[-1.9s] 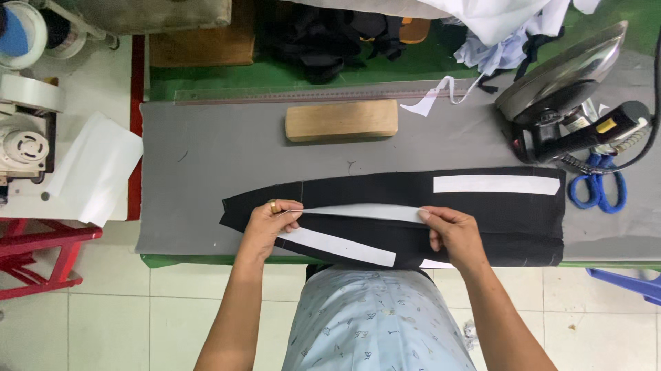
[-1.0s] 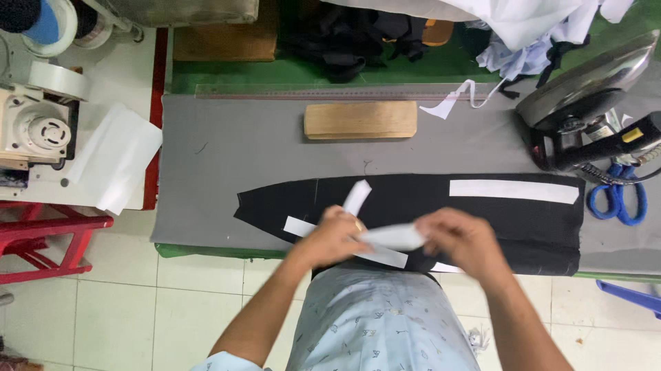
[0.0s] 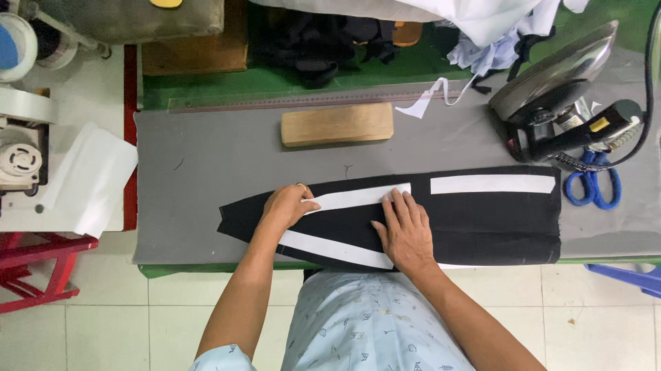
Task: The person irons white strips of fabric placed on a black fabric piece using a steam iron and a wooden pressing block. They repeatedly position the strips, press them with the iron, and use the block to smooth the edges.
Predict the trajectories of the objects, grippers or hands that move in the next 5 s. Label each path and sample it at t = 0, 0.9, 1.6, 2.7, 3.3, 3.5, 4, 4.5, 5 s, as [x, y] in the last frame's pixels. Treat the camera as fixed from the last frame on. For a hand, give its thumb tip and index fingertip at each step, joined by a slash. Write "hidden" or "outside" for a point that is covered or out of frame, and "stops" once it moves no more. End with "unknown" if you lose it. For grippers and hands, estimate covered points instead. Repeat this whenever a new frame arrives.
white fabric strip: [349, 198] [339, 198] [343, 198] [337, 197] stops
left hand: [315, 206]/[311, 201] [279, 205]/[266, 193] [287, 206]/[278, 197] [361, 230]/[350, 202] [361, 228]/[351, 202] [363, 224]/[352, 201] [306, 224]/[280, 207] [340, 218]/[322, 195] [366, 216]/[375, 199]
right hand: [374, 220]/[384, 197] [362, 228]/[376, 195] [360, 229]/[375, 196] [373, 222]/[376, 200] [378, 218]/[384, 197] [378, 218]/[383, 197] [377, 220]/[382, 197] [375, 220]/[381, 197] [381, 218]/[384, 196]

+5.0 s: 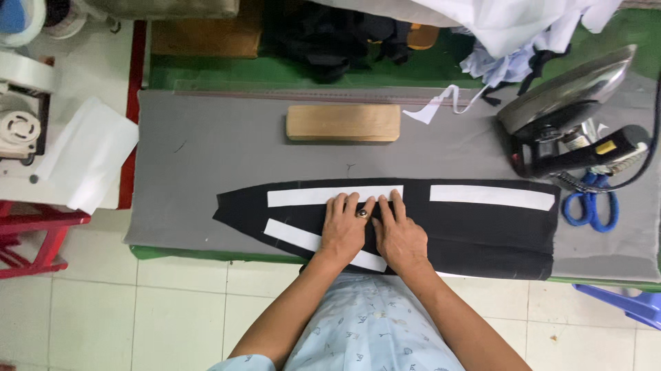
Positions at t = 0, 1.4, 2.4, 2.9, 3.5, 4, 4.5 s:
steam iron: [570, 116] [407, 206] [399, 203] stops
left hand: [363, 215]/[374, 199] [345, 218]/[350, 189] [258, 192]/[230, 185] [328, 164]/[316, 159] [341, 222]/[322, 192] [248, 203]/[216, 194] [341, 224]/[332, 196]
right hand: [378, 219]/[384, 198] [405, 213]/[413, 197] [403, 210]/[420, 205] stops

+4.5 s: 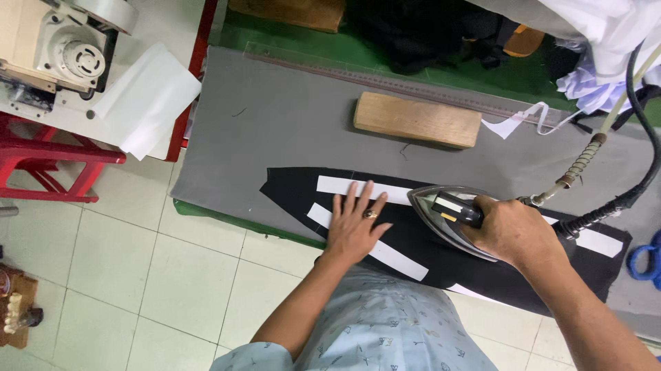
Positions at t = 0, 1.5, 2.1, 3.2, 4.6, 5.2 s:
steam iron: [470, 223] [424, 206] stops
left hand: [391, 224]/[386, 192] [364, 213]/[354, 182] [346, 213]/[324, 184] [362, 214]/[342, 182] stops
right hand: [466, 225]/[483, 221] [414, 218]/[419, 202] [409, 211]/[413, 197] [404, 212]/[412, 196] stops

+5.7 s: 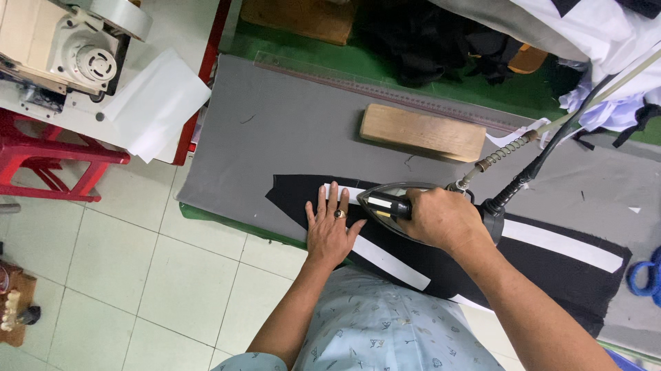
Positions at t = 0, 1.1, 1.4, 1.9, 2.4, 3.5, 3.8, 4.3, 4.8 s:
steam iron: [423, 214] [422, 212] [422, 212] [422, 212] [423, 213] [471, 233] [470, 234] [390, 208] [351, 200]
left hand: [364, 221]/[346, 189] [364, 221]/[346, 189] [363, 221]/[345, 189] [363, 221]/[345, 189] [364, 221]/[346, 189] [364, 223]/[344, 189] [364, 222]/[344, 190] [331, 218]/[309, 193] [313, 220]/[287, 199]
right hand: [406, 221]/[417, 209] [403, 220]/[413, 204] [402, 222]/[414, 205] [403, 220]/[413, 204] [406, 221]/[414, 205] [466, 238]/[476, 235] [464, 247]/[472, 232] [379, 219]/[383, 206] [335, 207]/[344, 203]

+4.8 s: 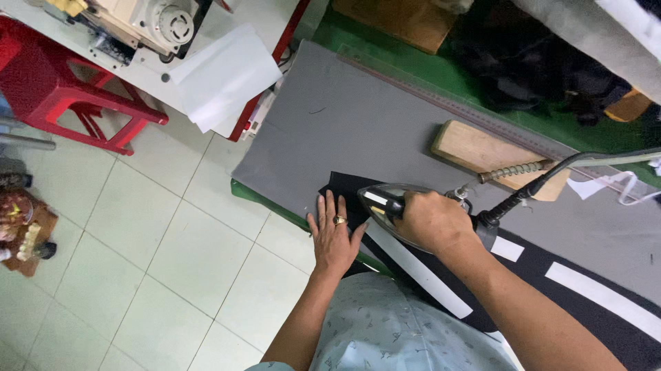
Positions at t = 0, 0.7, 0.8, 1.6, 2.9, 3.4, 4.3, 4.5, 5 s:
left hand: [366, 224]/[342, 197] [316, 179]/[298, 162] [337, 169]/[326, 147] [335, 101]/[316, 75] [347, 200]/[346, 172] stops

